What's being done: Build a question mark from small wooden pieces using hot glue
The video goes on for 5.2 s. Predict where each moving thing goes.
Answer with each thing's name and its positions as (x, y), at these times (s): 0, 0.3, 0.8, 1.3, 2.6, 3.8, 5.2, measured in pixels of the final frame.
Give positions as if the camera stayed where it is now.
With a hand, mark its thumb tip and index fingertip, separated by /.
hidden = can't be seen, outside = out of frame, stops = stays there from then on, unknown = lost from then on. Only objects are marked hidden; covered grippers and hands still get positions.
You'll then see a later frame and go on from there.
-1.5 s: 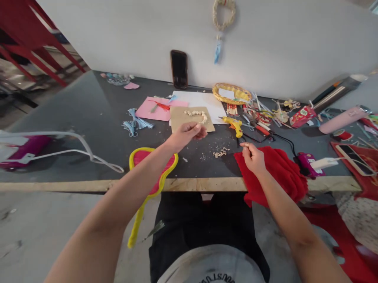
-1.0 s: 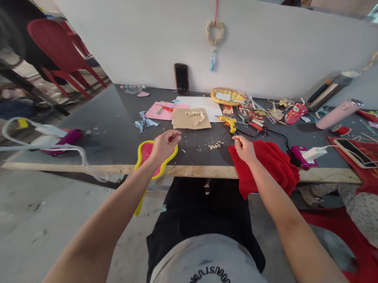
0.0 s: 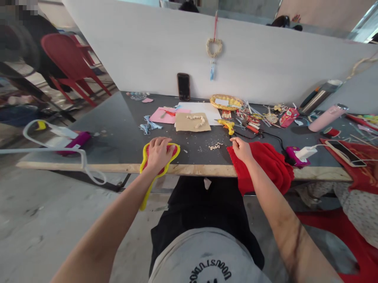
yellow hot glue gun: (227, 125) (227, 125) (227, 125) (227, 125) (226, 124) (239, 116) (230, 123)
left hand: (172, 146)/(172, 141) (173, 146)/(174, 142) (178, 148)/(176, 141) (177, 148)/(177, 138) (191, 131)/(192, 132) (199, 134)/(201, 134) (211, 132)/(210, 136)
right hand: (233, 142)/(230, 141) (234, 142)/(230, 141) (232, 145)/(228, 144) (225, 144)/(222, 143) (228, 128)/(230, 126) (240, 125)/(245, 120) (213, 134)/(211, 130)

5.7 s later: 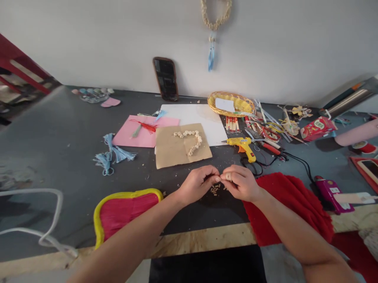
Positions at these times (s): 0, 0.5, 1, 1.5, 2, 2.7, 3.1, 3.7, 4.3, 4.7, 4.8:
small wooden piece: (220, 177) (216, 173) (221, 176) (220, 175) (221, 174) (219, 176) (214, 170) (214, 167) (218, 172) (220, 180) (220, 181)
left hand: (220, 177)/(217, 182) (217, 173)/(209, 183) (216, 178)/(219, 179) (219, 178)/(221, 178) (218, 177)/(219, 177) (220, 179)/(220, 179) (216, 174)/(212, 171) (215, 169)/(212, 165) (221, 176)/(218, 173) (219, 179)/(218, 181) (219, 180)/(219, 182)
right hand: (222, 181)/(221, 183) (228, 178)/(231, 181) (225, 175)/(226, 176) (222, 178)/(220, 179) (223, 178)/(223, 176) (218, 178)/(220, 179) (225, 169)/(241, 178) (259, 151)/(269, 164) (222, 179)/(218, 173) (220, 184)/(223, 186) (220, 185)/(223, 187)

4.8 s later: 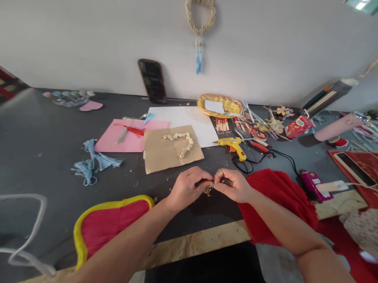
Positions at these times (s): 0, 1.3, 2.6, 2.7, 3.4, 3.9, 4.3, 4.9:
yellow hot glue gun: (233, 145) (233, 145) (248, 135) (246, 140) (229, 159) stops
small wooden piece: (213, 182) (203, 166) (201, 164) (201, 164) (197, 158) stops
left hand: (212, 180)/(212, 182) (204, 165)/(202, 165) (203, 165)/(201, 163) (203, 164)/(200, 163) (198, 161)/(197, 157) stops
right hand: (213, 185)/(216, 187) (218, 187)/(217, 179) (245, 149)/(245, 144) (242, 155)/(241, 147) (233, 171)/(225, 172) (231, 171)/(224, 175) (230, 171)/(226, 176) (229, 171)/(227, 177)

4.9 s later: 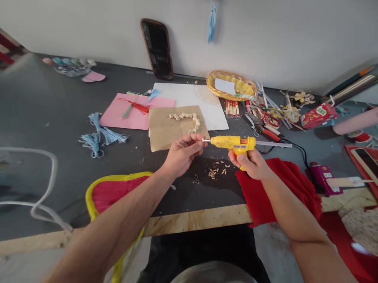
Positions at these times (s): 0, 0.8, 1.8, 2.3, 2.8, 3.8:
yellow hot glue gun: (236, 143) (237, 143) (237, 144) (251, 130) (248, 134) (250, 130)
right hand: (237, 156)/(233, 162) (238, 155)/(233, 161) (238, 155)/(232, 161) (252, 130)/(247, 138) (255, 135)/(257, 138) (251, 136)/(259, 130)

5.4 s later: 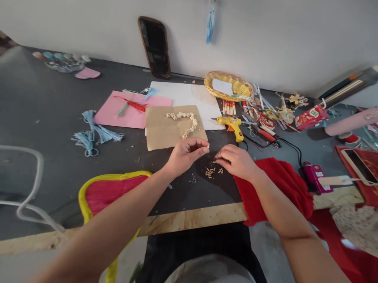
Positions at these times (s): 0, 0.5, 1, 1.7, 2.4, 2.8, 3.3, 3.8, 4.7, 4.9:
yellow hot glue gun: (232, 124) (232, 124) (232, 124) (232, 124) (232, 124) (239, 117) (247, 135) (234, 148) stops
small wooden piece: (208, 147) (211, 151) (213, 153) (214, 154) (212, 151) (211, 151) (202, 140) stops
small wooden piece: (215, 161) (218, 152) (216, 154) (215, 154) (213, 152) (212, 151) hidden hidden hidden hidden
left hand: (211, 150)/(208, 147) (210, 153)/(211, 151) (212, 156)/(214, 155) (213, 157)/(214, 156) (209, 153)/(210, 152) (209, 152)/(210, 151) (199, 143)/(200, 141) stops
right hand: (216, 160)/(216, 160) (219, 152)/(218, 154) (217, 154)/(218, 157) (215, 155)/(216, 157) (235, 134)/(240, 130) (246, 128)/(250, 124) (244, 142)/(236, 138) (229, 156)/(230, 131) stops

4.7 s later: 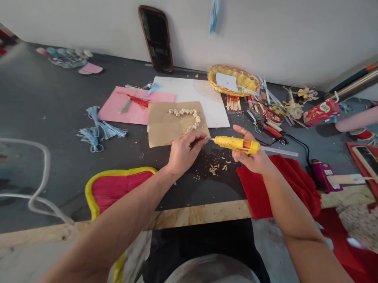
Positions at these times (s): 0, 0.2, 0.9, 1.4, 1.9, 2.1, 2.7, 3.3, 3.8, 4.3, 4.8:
yellow hot glue gun: (239, 145) (239, 145) (246, 128) (234, 119) stops
small wooden piece: (209, 138) (208, 138) (206, 136) (209, 138) (210, 141) (210, 141) (217, 150) (220, 154) stops
small wooden piece: hidden hidden hidden hidden (217, 167) (217, 166) (222, 151) (221, 154) stops
left hand: (204, 140)/(205, 139) (204, 139)/(205, 138) (203, 138)/(205, 137) (207, 141)/(207, 140) (207, 143)/(208, 141) (208, 143)/(209, 142) (216, 151)/(217, 151) (220, 156)/(219, 155) stops
right hand: (233, 153)/(234, 128) (233, 153)/(234, 128) (242, 132)/(241, 131) (241, 128)/(243, 124) (217, 169)/(221, 165) (218, 165)/(221, 164) (226, 150)/(224, 152) (224, 154)/(221, 157) (222, 159)/(217, 156) stops

